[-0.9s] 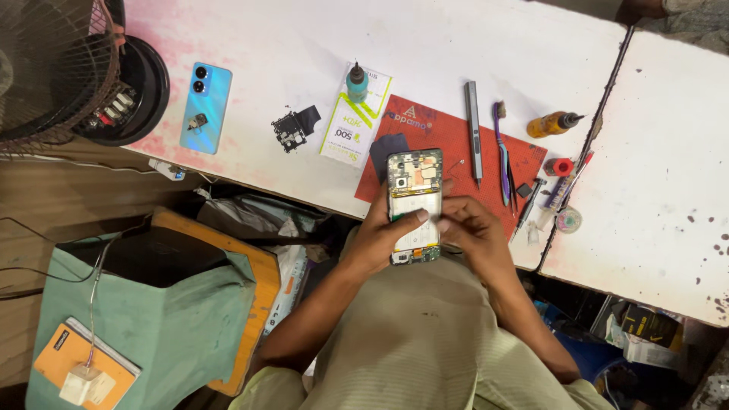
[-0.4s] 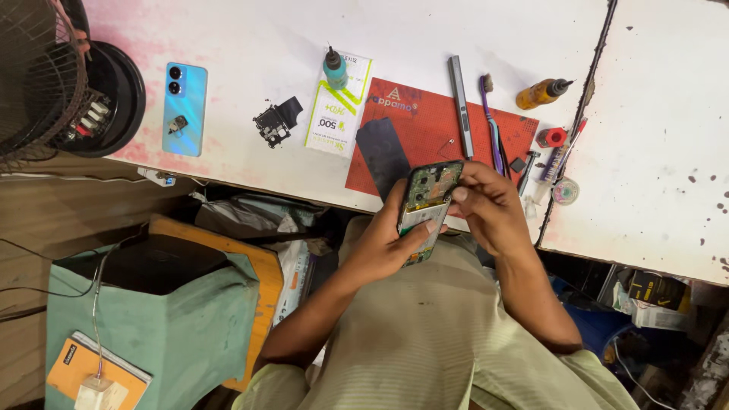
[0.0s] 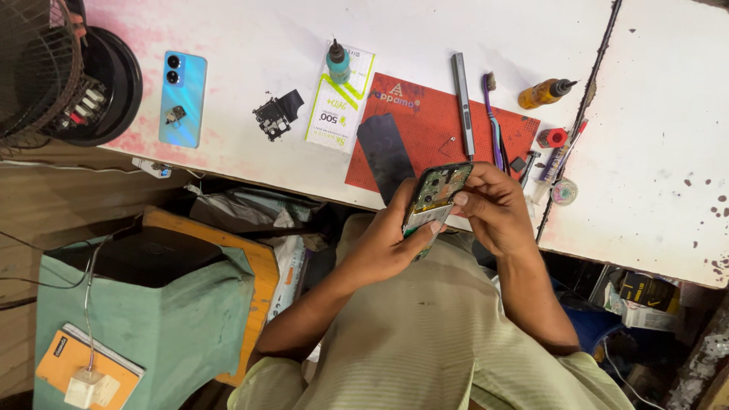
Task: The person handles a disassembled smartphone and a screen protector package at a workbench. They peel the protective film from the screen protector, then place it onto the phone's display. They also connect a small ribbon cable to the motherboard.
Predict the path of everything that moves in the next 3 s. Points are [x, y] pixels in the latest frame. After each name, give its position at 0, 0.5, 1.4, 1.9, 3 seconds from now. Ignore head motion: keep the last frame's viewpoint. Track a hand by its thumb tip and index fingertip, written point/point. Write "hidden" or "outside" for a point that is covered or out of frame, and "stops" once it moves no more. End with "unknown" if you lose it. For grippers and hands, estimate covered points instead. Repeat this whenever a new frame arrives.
disassembled smartphone: [433, 210] [433, 203] [393, 177] [386, 170] [378, 188]
left hand: [438, 225]/[437, 190] [438, 222]/[434, 188] [404, 180]/[388, 141] [367, 156]/[380, 142] [378, 164]/[382, 160]
right hand: [459, 197]/[454, 176] [454, 195]/[456, 169] [427, 211]/[437, 171] [389, 230]/[400, 180] [410, 229]/[410, 186]

